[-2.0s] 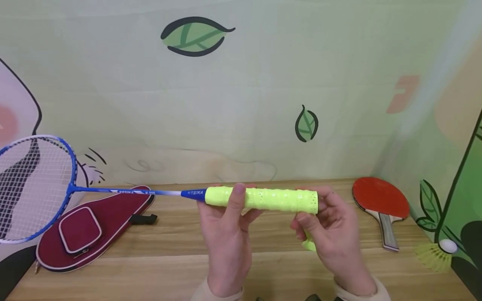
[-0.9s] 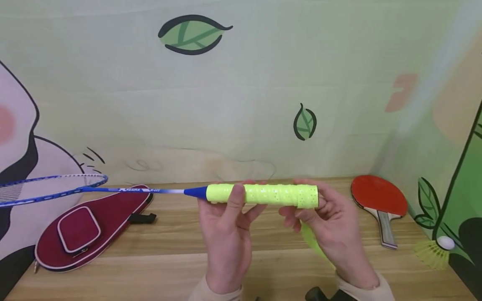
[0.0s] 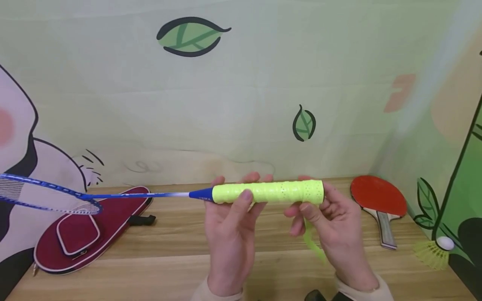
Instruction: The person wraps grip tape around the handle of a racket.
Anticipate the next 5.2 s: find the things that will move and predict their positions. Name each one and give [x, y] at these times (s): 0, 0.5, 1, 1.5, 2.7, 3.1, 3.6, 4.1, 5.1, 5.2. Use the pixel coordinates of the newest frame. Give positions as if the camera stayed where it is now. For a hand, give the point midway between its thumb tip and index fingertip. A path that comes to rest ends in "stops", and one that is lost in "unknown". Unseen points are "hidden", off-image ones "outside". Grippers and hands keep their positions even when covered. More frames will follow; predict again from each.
right hand: [291, 189] [290, 187] [287, 198] [288, 195] [293, 200] [293, 192] [295, 191] [289, 205] [287, 201] [287, 199]

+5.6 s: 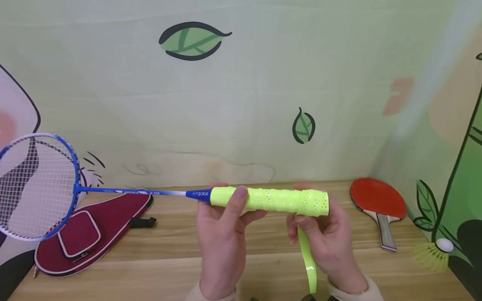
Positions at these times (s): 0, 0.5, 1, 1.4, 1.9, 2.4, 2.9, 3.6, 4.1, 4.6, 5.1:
blue and white badminton racket: [160, 193] [159, 190] [167, 186] [171, 198] [171, 198] [173, 197] [171, 199] [177, 200] [175, 197] stops
neon yellow grip tape: [276, 201] [276, 195] [280, 203] [281, 199] [288, 195] [288, 198] [283, 197] [288, 194] [285, 198] stops
right hand: [287, 196] [289, 201] [292, 204] [291, 199] [296, 195] [295, 198] [289, 193] [294, 195] stops

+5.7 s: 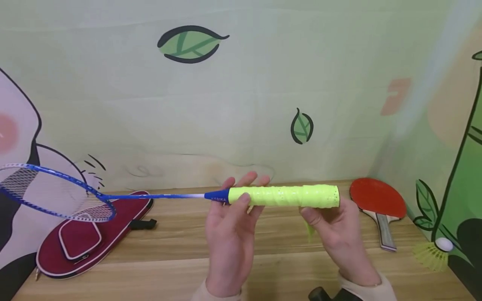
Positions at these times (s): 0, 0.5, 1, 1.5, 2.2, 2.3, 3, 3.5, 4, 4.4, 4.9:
blue and white badminton racket: [179, 196] [173, 206] [175, 203] [174, 202] [175, 202] [176, 201] [176, 200] [175, 200] [172, 198] [174, 199] [178, 195]
right hand: [292, 198] [292, 191] [295, 192] [293, 192] [291, 191] [291, 193] [292, 192] [292, 191] [298, 185] [302, 185] [301, 188]

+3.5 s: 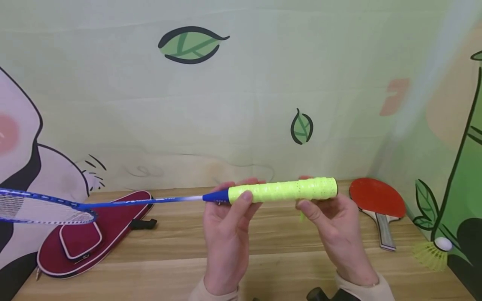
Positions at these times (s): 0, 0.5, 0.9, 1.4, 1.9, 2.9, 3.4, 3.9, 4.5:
neon yellow grip tape: [285, 191] [283, 195] [286, 197] [289, 196] [291, 200] [290, 201] [287, 202] [288, 205] [283, 208]
right hand: [292, 190] [297, 185] [301, 185] [300, 188] [301, 193] [300, 192] [294, 199] [295, 207] [291, 208]

